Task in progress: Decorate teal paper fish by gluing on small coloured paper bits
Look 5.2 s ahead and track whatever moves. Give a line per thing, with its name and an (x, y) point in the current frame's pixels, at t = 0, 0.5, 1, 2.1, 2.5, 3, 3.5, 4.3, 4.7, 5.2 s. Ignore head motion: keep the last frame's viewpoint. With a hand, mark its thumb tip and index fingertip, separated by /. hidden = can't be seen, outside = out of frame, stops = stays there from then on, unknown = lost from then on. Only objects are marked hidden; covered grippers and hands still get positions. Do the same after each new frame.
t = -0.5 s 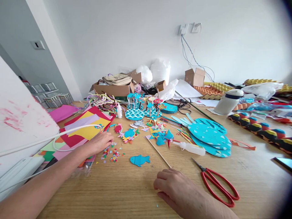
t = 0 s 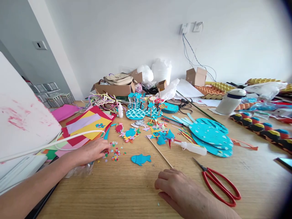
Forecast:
tiny green paper bit: hidden hidden hidden hidden hidden hidden (118, 157) hidden hidden (127, 155)
left hand: (104, 152)/(107, 156) (105, 150)/(107, 155) (106, 154)/(107, 157) (106, 156)/(110, 163) (114, 162)/(115, 162) (115, 158)/(114, 163) (120, 156)/(119, 158) (123, 154)/(124, 158) (123, 154)/(125, 158) (127, 157)/(127, 157)
right hand: (162, 193)/(160, 197) (162, 191)/(160, 197) (163, 193)/(160, 197) (162, 195)/(161, 200) (162, 198)/(159, 202) (162, 196)/(159, 200) (138, 161)/(134, 166) (129, 154)/(127, 157) (130, 155)/(128, 159) (131, 156)/(129, 158)

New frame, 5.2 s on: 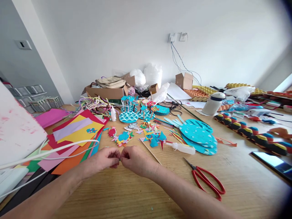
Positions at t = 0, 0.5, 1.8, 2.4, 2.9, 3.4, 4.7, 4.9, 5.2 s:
tiny green paper bit: (120, 160) (122, 157) (126, 157) hidden hidden hidden hidden hidden hidden
left hand: (120, 162)/(119, 162) (125, 157)/(122, 161) (130, 158)/(126, 160) (119, 163)/(126, 167) (122, 168)/(128, 169) stops
right hand: (124, 160)/(122, 163) (125, 158)/(124, 161) (128, 160)/(126, 160) (131, 162)/(132, 164) (131, 165)/(131, 167) (130, 165)/(132, 168) stops

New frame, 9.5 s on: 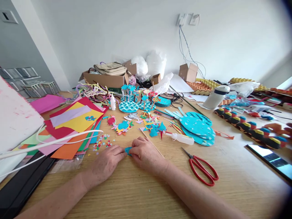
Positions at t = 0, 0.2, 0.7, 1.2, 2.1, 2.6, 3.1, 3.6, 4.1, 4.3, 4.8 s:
left hand: (121, 156)/(129, 156) (121, 155)/(128, 156) (121, 155)/(129, 157) (120, 155)/(128, 157) (116, 153)/(127, 152) (96, 143)/(103, 144) (91, 144)/(95, 147) (94, 143)/(97, 145) (96, 137)/(102, 138) (98, 137)/(101, 139) (104, 146)/(106, 150)
right hand: (132, 153)/(132, 157) (133, 152)/(132, 155) (136, 149)/(132, 152) (134, 152)/(130, 155) (136, 142)/(132, 143) (140, 140)/(136, 141) stops

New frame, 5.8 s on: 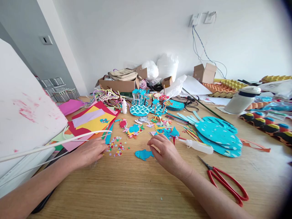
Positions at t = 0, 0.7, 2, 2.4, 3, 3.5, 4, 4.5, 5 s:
left hand: (102, 153)/(102, 156) (102, 153)/(104, 157) (132, 149)/(132, 152) (133, 149)/(135, 151) (134, 148)/(135, 151) (134, 148)/(136, 152) (134, 155)/(138, 160) stops
right hand: (152, 145)/(148, 148) (151, 145)/(148, 148) (140, 153)/(138, 155) (142, 151)/(140, 154) (142, 149)/(140, 151) (142, 148)/(139, 150) (143, 153)/(142, 155) stops

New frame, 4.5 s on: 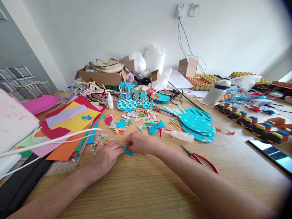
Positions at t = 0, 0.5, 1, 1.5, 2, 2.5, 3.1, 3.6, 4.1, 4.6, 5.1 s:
right hand: (130, 148)/(128, 150) (130, 148)/(128, 149) (129, 148)/(128, 148) (128, 147)/(128, 146) (128, 145)/(127, 146) (131, 148)/(127, 151) (130, 147)/(127, 149) (131, 147)/(128, 150) (132, 142)/(129, 144) (142, 140)/(138, 141) (137, 147)/(135, 150)

